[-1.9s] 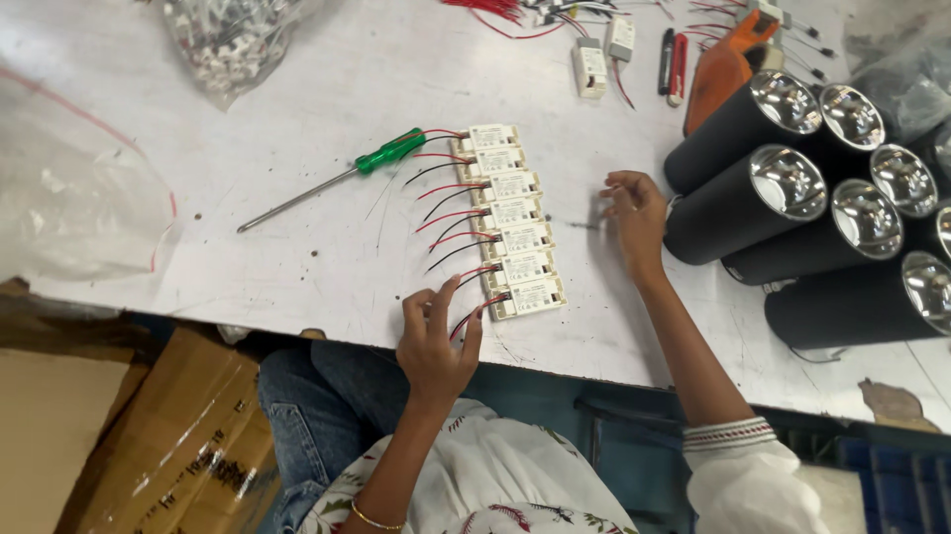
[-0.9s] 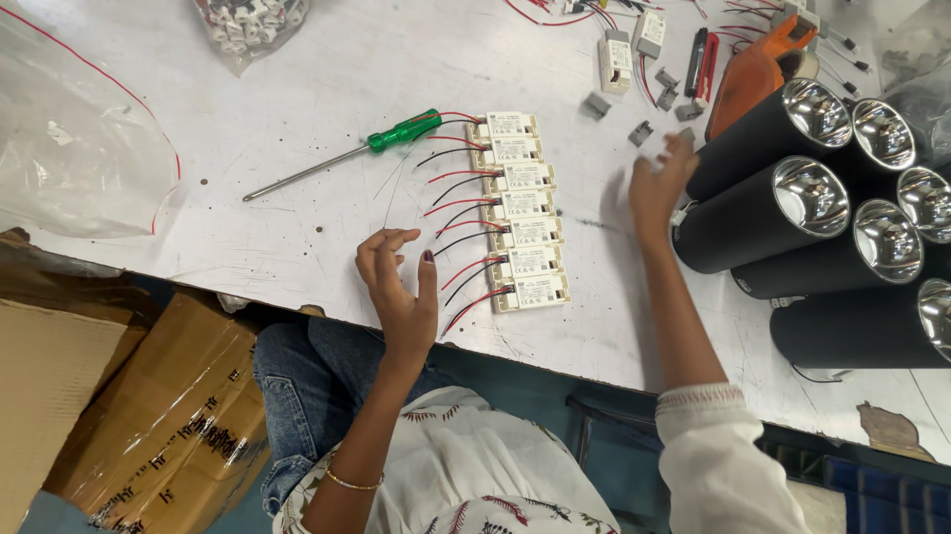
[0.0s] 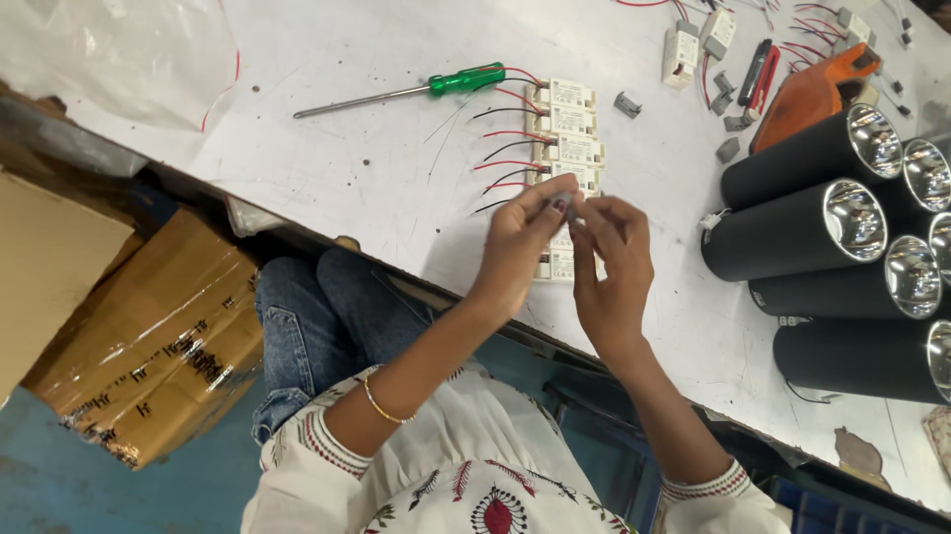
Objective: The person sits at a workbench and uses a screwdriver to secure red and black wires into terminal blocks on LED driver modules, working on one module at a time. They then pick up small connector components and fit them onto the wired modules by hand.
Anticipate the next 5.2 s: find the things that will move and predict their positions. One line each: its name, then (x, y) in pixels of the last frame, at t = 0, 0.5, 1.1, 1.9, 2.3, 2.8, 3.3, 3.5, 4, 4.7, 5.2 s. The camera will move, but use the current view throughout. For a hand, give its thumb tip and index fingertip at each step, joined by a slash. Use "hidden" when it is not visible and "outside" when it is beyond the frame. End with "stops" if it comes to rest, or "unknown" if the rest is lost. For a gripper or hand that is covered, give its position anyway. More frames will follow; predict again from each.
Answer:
white LED driver module: (559, 266) (575, 264) (565, 276) (541, 276) (552, 287) (565, 258) (542, 289) (544, 287) (560, 212) (633, 51) (627, 55)
white LED driver module: (560, 236) (560, 236) (560, 236) (560, 236) (560, 236) (560, 236) (560, 236) (560, 236) (560, 236) (563, 234) (555, 257)
small gray plastic cap: (565, 203) (569, 254) (549, 276) (523, 279) (543, 275) (574, 269) (576, 240) (577, 227) (580, 193) (624, 29) (619, 31)
left hand: (561, 205)/(576, 184) (545, 260)/(547, 232) (524, 277)/(523, 271) (539, 284)/(529, 261) (538, 297)/(528, 274) (542, 285)/(545, 250) (538, 295)/(540, 274) (539, 294)/(541, 273) (567, 203)/(543, 182) (511, 241)/(530, 228) (505, 249)/(519, 247)
right hand: (575, 234)/(576, 203) (561, 280)/(561, 237) (545, 300)/(537, 256) (542, 300)/(544, 271) (532, 299)/(551, 274) (570, 273)/(575, 237) (546, 304)/(552, 277) (547, 300)/(552, 276) (550, 237)/(594, 172) (607, 72)/(672, 61) (610, 104)/(626, 83)

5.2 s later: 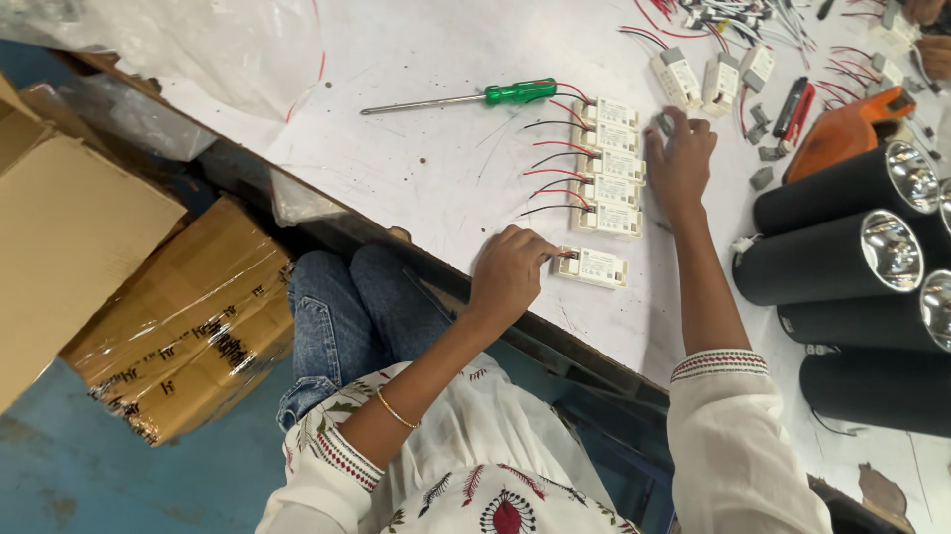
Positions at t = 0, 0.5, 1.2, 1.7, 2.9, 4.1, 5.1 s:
white LED driver module: (591, 267) (593, 266) (592, 268) (591, 261) (573, 264) (657, 97) (656, 105)
small gray plastic cap: (664, 125) (676, 164) (596, 249) (578, 256) (549, 266) (650, 83) (648, 85)
small gray plastic cap: (761, 178) (761, 178) (761, 178) (761, 178) (761, 178) (761, 178) (685, 205)
left hand: (542, 256)/(556, 255) (543, 256)/(554, 253) (545, 259)/(556, 254) (547, 260)/(557, 255) (571, 273)/(564, 249) (571, 254)/(581, 203) (548, 244)/(562, 234)
right hand: (650, 127)/(667, 108) (659, 170)/(685, 145) (589, 271)/(589, 230) (575, 281)/(573, 240) (566, 284)/(576, 248) (698, 64)/(716, 47) (683, 220)/(691, 191)

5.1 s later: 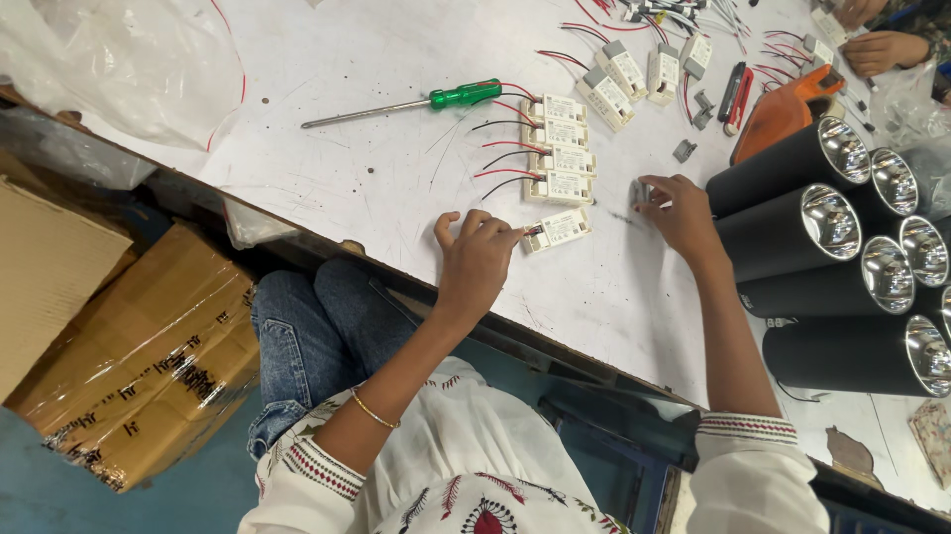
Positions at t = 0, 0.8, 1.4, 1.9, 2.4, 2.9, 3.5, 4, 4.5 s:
white LED driver module: (557, 230) (537, 242) (540, 246) (543, 249) (626, 128) (619, 90) stops
white LED driver module: (559, 187) (559, 187) (559, 187) (559, 187) (559, 187) (559, 187) (560, 229) (547, 237) (545, 234)
small gray plastic cap: (640, 193) (532, 239) (532, 243) (516, 253) (562, 162) (610, 69) stops
small gray plastic cap: (684, 150) (684, 150) (684, 150) (684, 150) hidden hidden (651, 159) (548, 236) (523, 229)
left hand: (509, 243)/(522, 232) (506, 244)/(516, 238) (517, 246)/(519, 234) (532, 262)/(524, 240) (526, 232)/(507, 185) (512, 238)/(516, 202) (541, 241)/(557, 203) (512, 239)/(519, 229) (515, 239)/(516, 233)
right hand: (640, 208)/(646, 179) (528, 266)/(523, 225) (529, 266)/(532, 234) (528, 267)/(543, 243) (616, 131)/(613, 127) (654, 59)/(676, 57) (641, 155)/(648, 145) (546, 258)/(552, 219) (534, 254)/(526, 216)

